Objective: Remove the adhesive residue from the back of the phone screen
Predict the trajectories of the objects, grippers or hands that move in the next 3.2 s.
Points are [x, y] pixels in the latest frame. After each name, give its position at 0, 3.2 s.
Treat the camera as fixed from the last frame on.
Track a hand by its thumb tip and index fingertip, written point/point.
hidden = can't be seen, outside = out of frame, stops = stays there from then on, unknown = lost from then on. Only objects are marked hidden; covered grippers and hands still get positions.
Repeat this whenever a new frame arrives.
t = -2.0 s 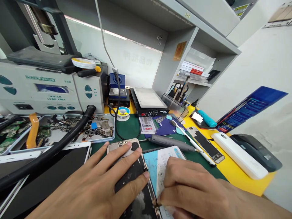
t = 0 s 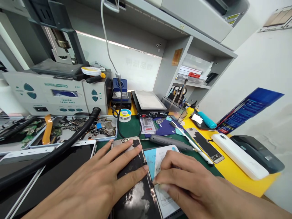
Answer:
left hand: [122, 200]/[151, 169] [123, 191]/[151, 166]

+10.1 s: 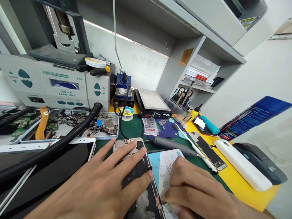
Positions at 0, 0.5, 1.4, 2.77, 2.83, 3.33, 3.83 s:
left hand: [121, 188]/[156, 175] [119, 195]/[156, 175] [123, 193]/[157, 171] [123, 193]/[158, 174] [123, 191]/[158, 173] [123, 193]/[156, 175] [124, 190]/[158, 175]

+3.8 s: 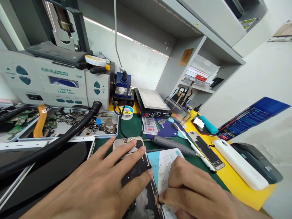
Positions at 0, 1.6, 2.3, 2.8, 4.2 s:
left hand: [123, 189]/[157, 174] [121, 195]/[157, 176] [125, 196]/[154, 172] [125, 198]/[153, 172] [121, 192]/[155, 175]
right hand: [172, 204]/[160, 205] [171, 200]/[160, 203] [171, 200]/[159, 201] [173, 201]/[162, 207] [170, 196]/[160, 199]

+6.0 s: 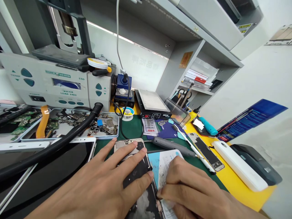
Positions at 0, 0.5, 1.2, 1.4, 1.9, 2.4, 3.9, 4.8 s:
right hand: [169, 196]/[159, 204] [172, 194]/[160, 202] [167, 194]/[160, 204] [169, 196]/[160, 206] [172, 194]/[162, 206] [172, 195]/[161, 203] [171, 190]/[162, 199] [172, 192]/[161, 201]

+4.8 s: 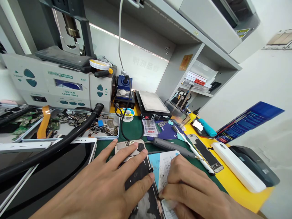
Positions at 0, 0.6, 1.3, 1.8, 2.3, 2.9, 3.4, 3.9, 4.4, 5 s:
small metal scraper blade: [161, 197] [160, 197] [160, 196] [159, 198] [159, 197] [159, 201] [159, 200] [159, 200] [172, 167] [166, 171]
left hand: [124, 190]/[156, 177] [126, 193]/[155, 178] [125, 188]/[155, 177] [126, 192]/[156, 178] [123, 190]/[154, 177] [124, 194]/[155, 177] [124, 196]/[154, 181] [122, 197]/[154, 180] [128, 216]/[155, 173] outside/[133, 185]
right hand: [172, 192]/[161, 201] [169, 192]/[160, 202] [170, 192]/[159, 200] [170, 196]/[160, 204] [169, 194]/[158, 200] [169, 194]/[160, 202] [170, 195]/[161, 205] [171, 195]/[163, 206] [177, 168]/[168, 170] [168, 171]/[162, 172]

